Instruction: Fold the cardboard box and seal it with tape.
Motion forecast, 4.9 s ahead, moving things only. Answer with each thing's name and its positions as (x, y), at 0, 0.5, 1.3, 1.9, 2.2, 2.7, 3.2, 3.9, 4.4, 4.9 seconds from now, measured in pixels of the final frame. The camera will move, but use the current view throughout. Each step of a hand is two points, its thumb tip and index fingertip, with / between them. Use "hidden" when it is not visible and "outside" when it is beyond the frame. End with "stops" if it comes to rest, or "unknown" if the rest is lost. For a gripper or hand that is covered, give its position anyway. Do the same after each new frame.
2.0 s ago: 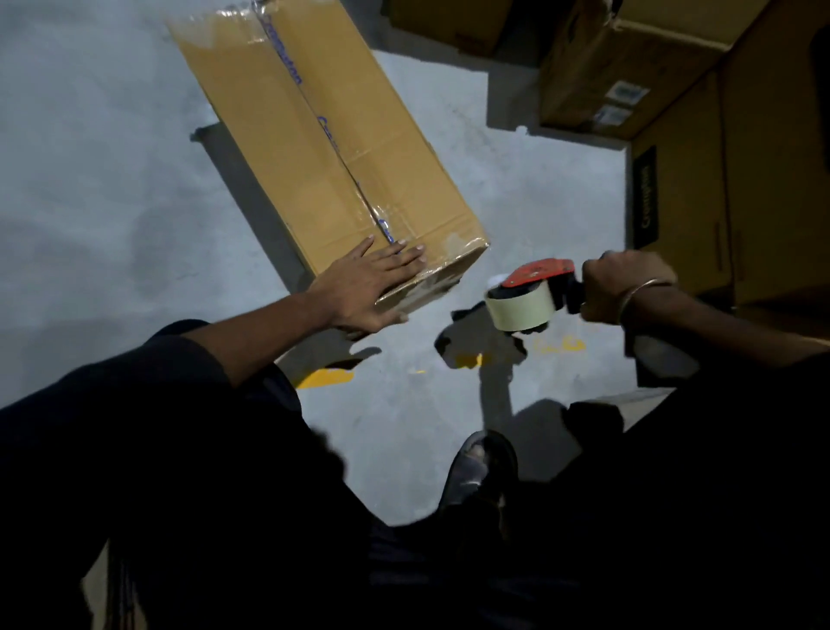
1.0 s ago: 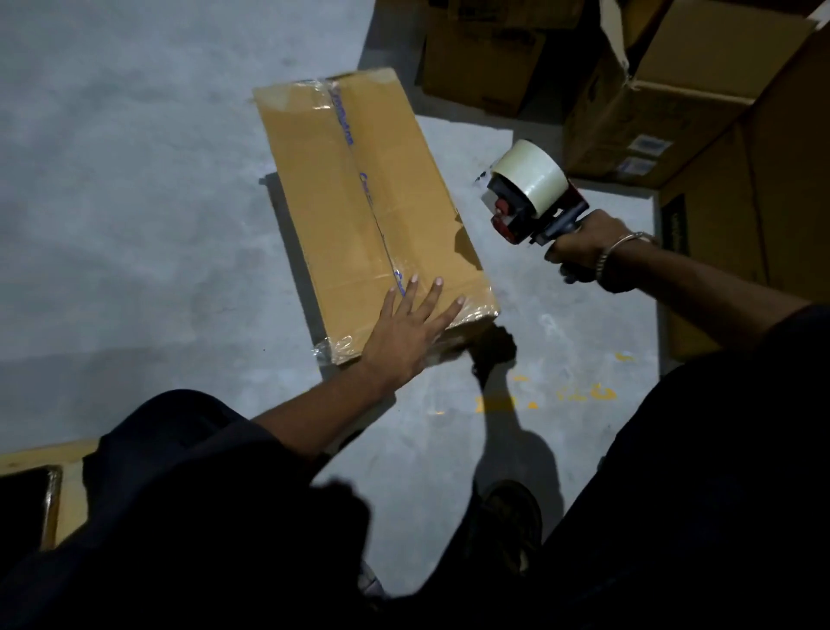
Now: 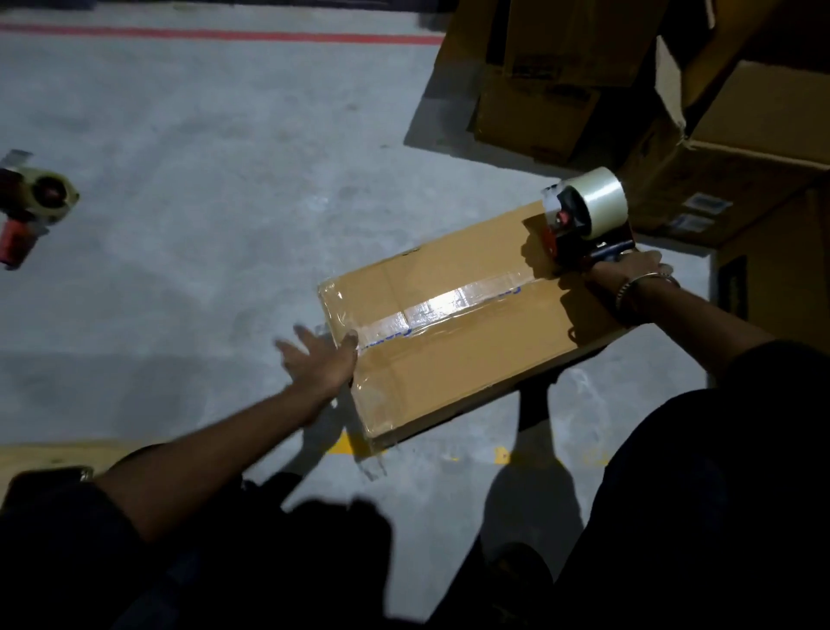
cardboard box with blue-printed tape: (477, 309) (440, 300) (420, 256) stops
red tape dispenser: (586, 226) (571, 230) (587, 174) (690, 202) (712, 200) (666, 202) (633, 188) (637, 213) (603, 234) (602, 236)
left hand: (349, 339)/(310, 346) (299, 347)/(294, 350) (524, 175)/(547, 218) (619, 180)/(610, 222) (604, 217)/(614, 219) (579, 213)/(580, 224) (538, 201)/(549, 201) (547, 183)/(545, 188) (535, 198)/(537, 201) (563, 200)/(564, 208)
right hand: (583, 271)/(613, 262) (574, 282)/(579, 283) (568, 253)/(548, 251) (652, 272)/(626, 273) (662, 264)/(632, 262) (635, 265)/(609, 267) (599, 245)/(584, 247) (597, 269)/(586, 272) (571, 280)/(564, 286) (571, 283)/(562, 289)

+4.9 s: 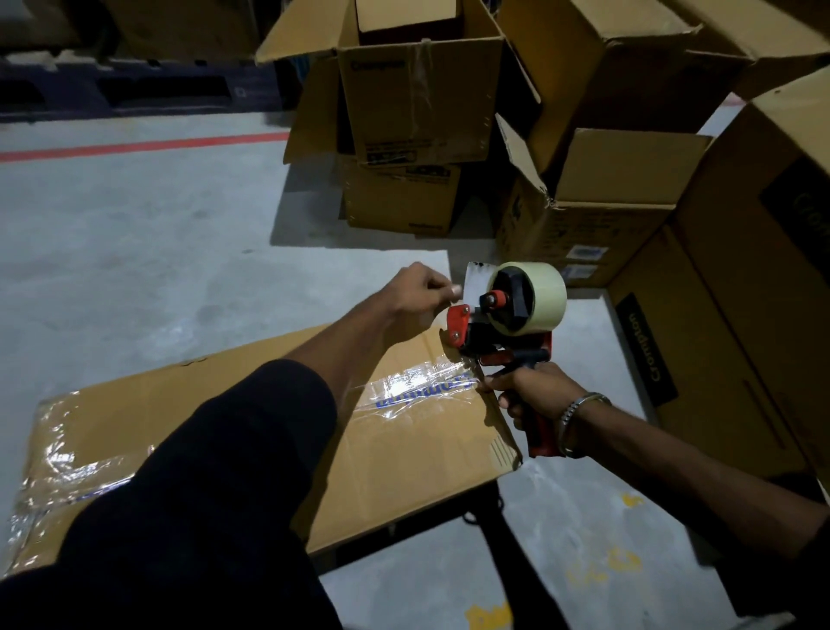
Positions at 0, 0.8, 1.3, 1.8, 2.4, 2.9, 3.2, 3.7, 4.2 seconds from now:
red tape dispenser: (508, 322) (525, 325) (561, 413) (552, 416) (544, 390) (538, 411) (557, 436) (560, 465) (548, 525)
left hand: (455, 286)/(459, 293) (449, 292)/(445, 304) (448, 290)/(445, 304) (479, 335)/(463, 342) (472, 363)/(463, 366) (487, 360)/(473, 362) (490, 358)/(472, 362) stops
right hand: (492, 385)/(484, 392) (502, 391)/(514, 405) (545, 481)/(533, 464) (546, 491)/(521, 458) (553, 472)/(532, 455) (586, 493)/(582, 508) (615, 529)/(598, 544) (645, 596)/outside outside

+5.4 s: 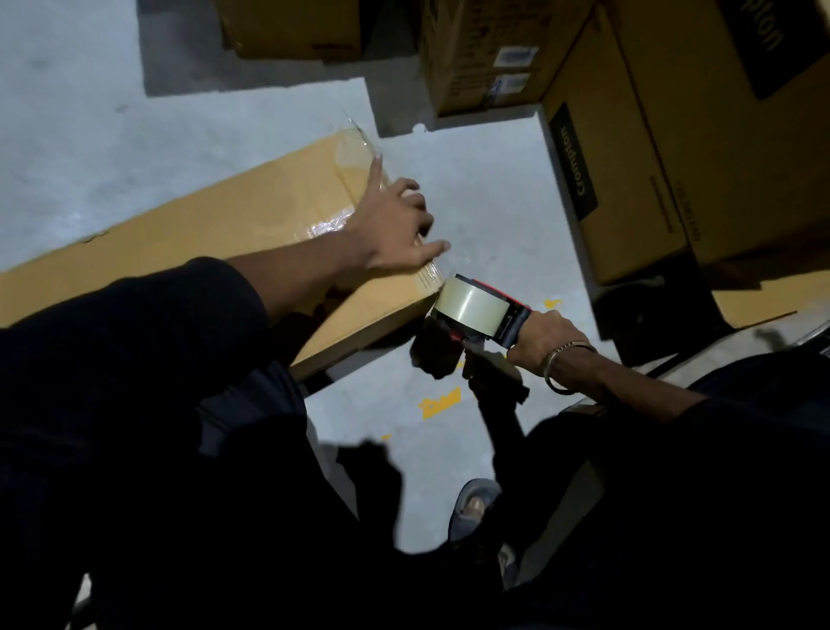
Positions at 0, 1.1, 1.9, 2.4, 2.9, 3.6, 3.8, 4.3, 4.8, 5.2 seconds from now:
cardboard box with blue-printed tape: (201, 286) (201, 286) (201, 286) (201, 286) (201, 286) (241, 284) (240, 286) (110, 189) outside outside
red tape dispenser: (476, 312) (499, 238) (523, 196) (511, 219) (514, 236) (483, 282) (460, 299) (434, 289) (405, 278) hidden
left hand: (443, 240)/(411, 243) (443, 254)/(414, 264) (462, 297)/(459, 276) (384, 139)/(364, 149) (364, 131)/(331, 140) outside (58, 389)/(4, 415) outside outside outside
right hand: (512, 351)/(523, 334) (543, 281)/(546, 295) (549, 253)/(554, 270) (528, 284)/(539, 300) (517, 289)/(530, 290) (471, 323)/(486, 329) (438, 243)/(454, 266) (294, 94)/(340, 102) outside outside

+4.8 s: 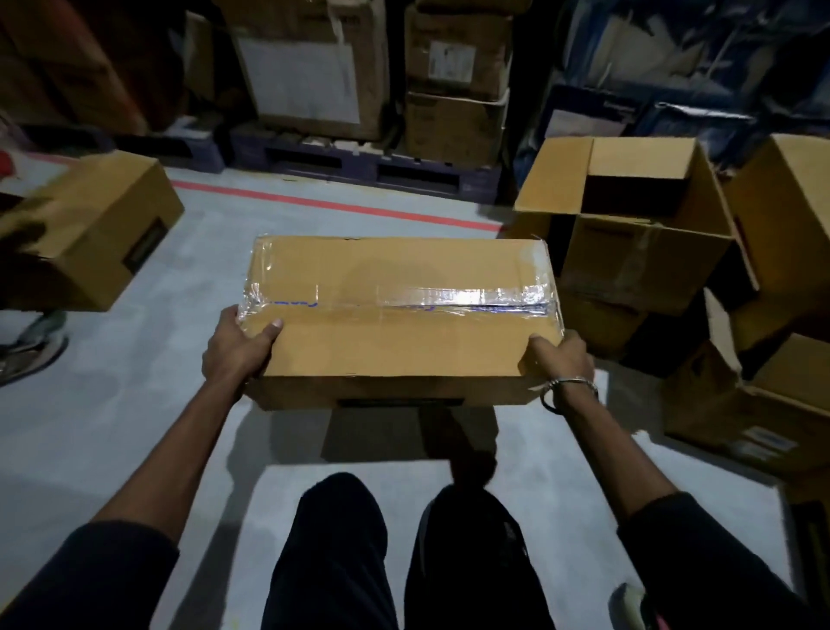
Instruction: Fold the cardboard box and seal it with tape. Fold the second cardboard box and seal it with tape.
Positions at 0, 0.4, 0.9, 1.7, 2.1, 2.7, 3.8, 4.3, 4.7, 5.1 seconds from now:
cardboard box with blue-printed tape: (399, 316) (367, 250) (361, 215) (355, 238) (357, 234) (353, 216) (357, 228) stops
plain brown cardboard box: (635, 227) (635, 227) (635, 227) (635, 227) (635, 227) (635, 227) (583, 244) (515, 325) (498, 338) (503, 445)
left hand: (281, 317)/(247, 310) (277, 239)/(252, 239) (292, 192)/(273, 188) (325, 245)/(292, 260) (303, 233)/(283, 225) (327, 231)/(314, 224) (557, 211)/(511, 195) (465, 415)/(427, 386) (432, 460)/(409, 440) (437, 524)/(424, 475)
right hand: (535, 335)/(548, 339) (447, 237)/(461, 252) (426, 219)/(443, 225) (392, 207)/(422, 206) (372, 220)/(400, 210) (386, 211)/(392, 194) (577, 269)/(576, 260) (514, 447)/(505, 432) (485, 487)/(473, 473) (499, 602)/(480, 579)

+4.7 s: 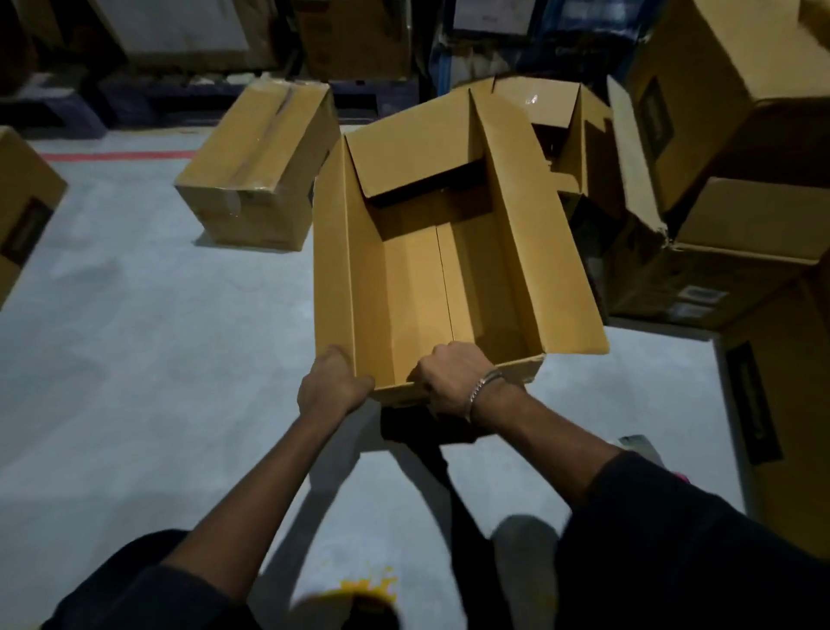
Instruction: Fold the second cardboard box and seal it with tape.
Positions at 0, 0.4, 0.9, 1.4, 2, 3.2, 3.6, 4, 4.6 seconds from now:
red tape dispenser: (646, 457) (646, 457) (646, 457) (646, 457) (646, 457) (646, 457) (659, 505) (660, 489) (756, 428)
plain brown cardboard box: (434, 253) (460, 362) (472, 376) (473, 377) (511, 377) (479, 374) stops
left hand: (370, 380)/(344, 366) (388, 441)/(368, 398) (403, 456)/(369, 410) (385, 395)/(322, 412) (467, 440)/(449, 409) (509, 456)/(495, 398) (531, 478)/(533, 411) (521, 473)/(532, 413) (561, 373)/(593, 426)
right hand: (424, 392)/(412, 382) (454, 496)/(436, 481) (573, 401)/(572, 395) (580, 424)/(617, 407) (569, 430)/(630, 392) (577, 400)/(583, 388) (607, 537)/(652, 548) (622, 501)/(640, 523) (661, 476)/(700, 483)

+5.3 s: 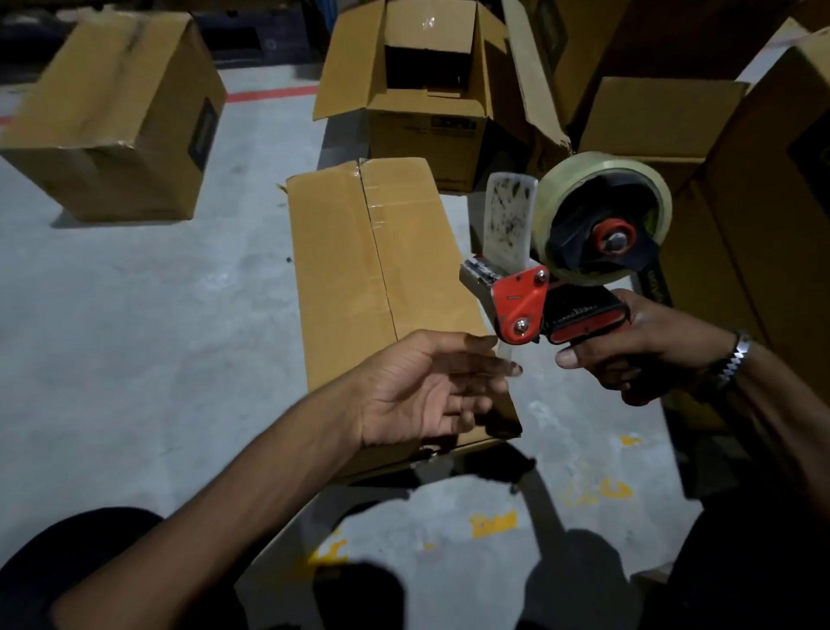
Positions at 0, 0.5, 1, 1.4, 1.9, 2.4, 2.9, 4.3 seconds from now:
red tape dispenser: (571, 266) (533, 284) (397, 444) (453, 508) (425, 496) (415, 486) (412, 465) (414, 493)
left hand: (492, 353)/(513, 375) (433, 363)/(440, 353) (314, 485)/(324, 468) (284, 499)/(290, 498) (291, 491)/(303, 490) (327, 489)/(293, 455) (310, 484)/(312, 475) (324, 458)/(329, 477)
right hand: (569, 369)/(578, 358) (542, 381)/(552, 377) (448, 472)/(490, 464) (527, 457)/(541, 457) (500, 447)/(510, 443) (493, 445)/(509, 436) (491, 444)/(507, 436) (516, 458)/(522, 451)

